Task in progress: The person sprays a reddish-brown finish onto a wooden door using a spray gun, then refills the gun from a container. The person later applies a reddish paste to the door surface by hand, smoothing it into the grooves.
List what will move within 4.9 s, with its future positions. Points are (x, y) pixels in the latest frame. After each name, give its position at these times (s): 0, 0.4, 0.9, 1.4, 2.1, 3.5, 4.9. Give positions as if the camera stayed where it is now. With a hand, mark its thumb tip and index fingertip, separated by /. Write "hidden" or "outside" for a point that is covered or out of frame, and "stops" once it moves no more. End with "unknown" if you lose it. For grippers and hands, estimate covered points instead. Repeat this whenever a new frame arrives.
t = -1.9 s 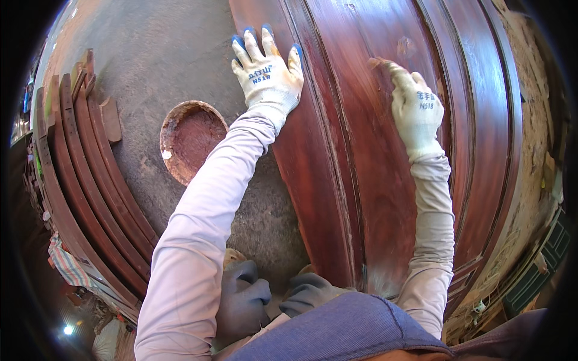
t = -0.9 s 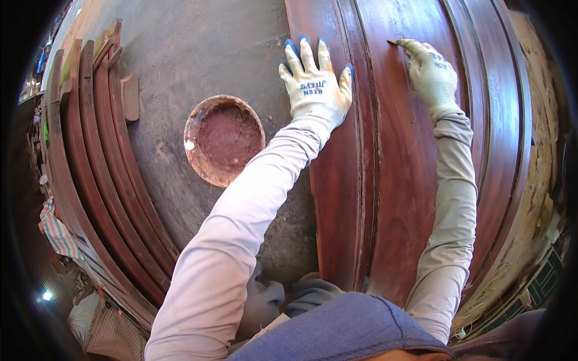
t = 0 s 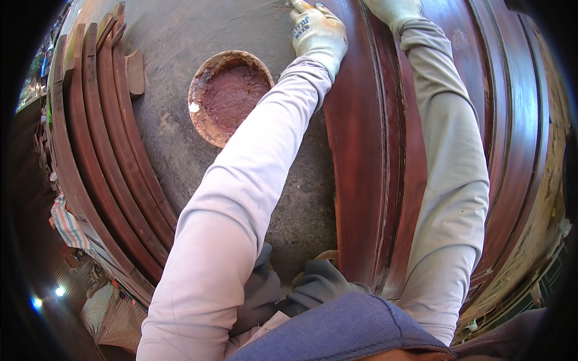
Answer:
left hand: (315, 6)/(288, 1) (318, 11)/outside (283, 9)/(272, 6) (331, 102)/(305, 86) (337, 111)/(305, 92) (337, 117)/(301, 98) (335, 118)/(297, 98)
right hand: outside (440, 92)/(422, 71) (420, 279)/(426, 266) (411, 196)/(417, 180) (421, 181)/(416, 166) (427, 150)/(417, 133) (423, 202)/(414, 189)

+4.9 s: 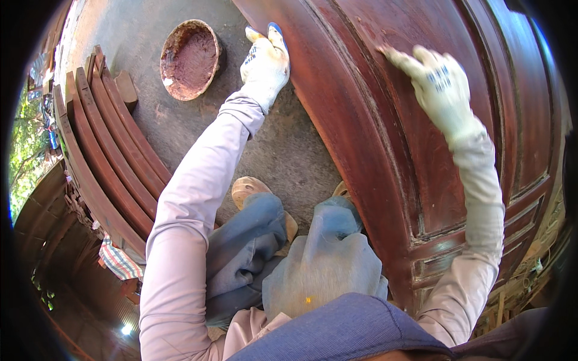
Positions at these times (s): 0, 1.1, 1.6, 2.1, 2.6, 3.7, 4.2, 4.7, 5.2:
left hand: (276, 27)/(246, 34) (247, 48)/(257, 35) (245, 52)/(253, 37) (246, 51)/(255, 35) (248, 54)/(255, 38) (240, 49)/(245, 33) (256, 32)/(254, 29) (241, 72)/(250, 81) (185, 92)/(198, 89)
right hand: (416, 68)/(394, 56) (447, 27)/(430, 10) (455, 9)/outside (443, 9)/outside outside (424, 0)/outside (483, 133)/(480, 104) (446, 133)/(443, 108) (432, 98)/(414, 81)

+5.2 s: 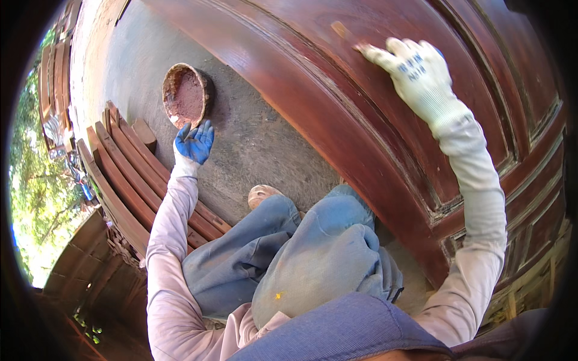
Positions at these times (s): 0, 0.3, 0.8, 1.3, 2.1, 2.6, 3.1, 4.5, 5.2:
round bowl of reddish paste: (186, 97) (188, 93) (183, 96) (212, 101) (213, 95) (218, 90) (217, 92) (215, 92) (221, 86)
left hand: (190, 125)/(202, 120) (193, 117)/(201, 110) (175, 129)/(169, 119) (192, 139)/(180, 120) (191, 131)/(188, 118) (192, 130)/(192, 117) (193, 130)/(193, 117) (193, 131)/(196, 118) (201, 125)/(204, 115)
right hand: (391, 55)/(367, 47) (371, 28)/(345, 17) (273, 87)/(243, 77) (260, 102)/(257, 94) (387, 70)/(360, 62) (377, 52)/(350, 47) (387, 30)/(358, 25) (402, 29)/(375, 21) (372, 12)/(347, 2)

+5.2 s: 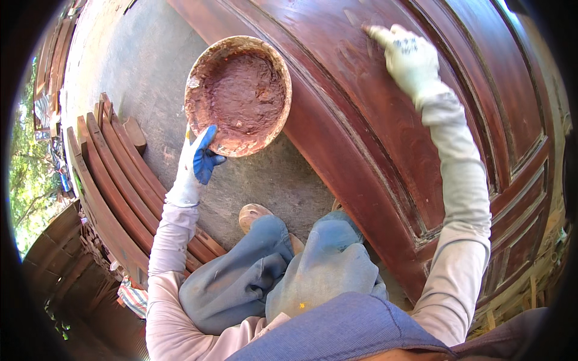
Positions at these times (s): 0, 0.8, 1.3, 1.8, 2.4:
round bowl of reddish paste: (238, 96) (244, 102) (221, 86) (224, 96) (224, 112)
left hand: (207, 132)/(209, 122) (217, 147)/(220, 142) (203, 132)/(219, 117) (199, 148)/(219, 120) (201, 169)/(211, 137)
right hand: (391, 51)/(370, 37) outside (482, 198)/(488, 175) (427, 153)/(427, 132) (405, 116)/(397, 97)

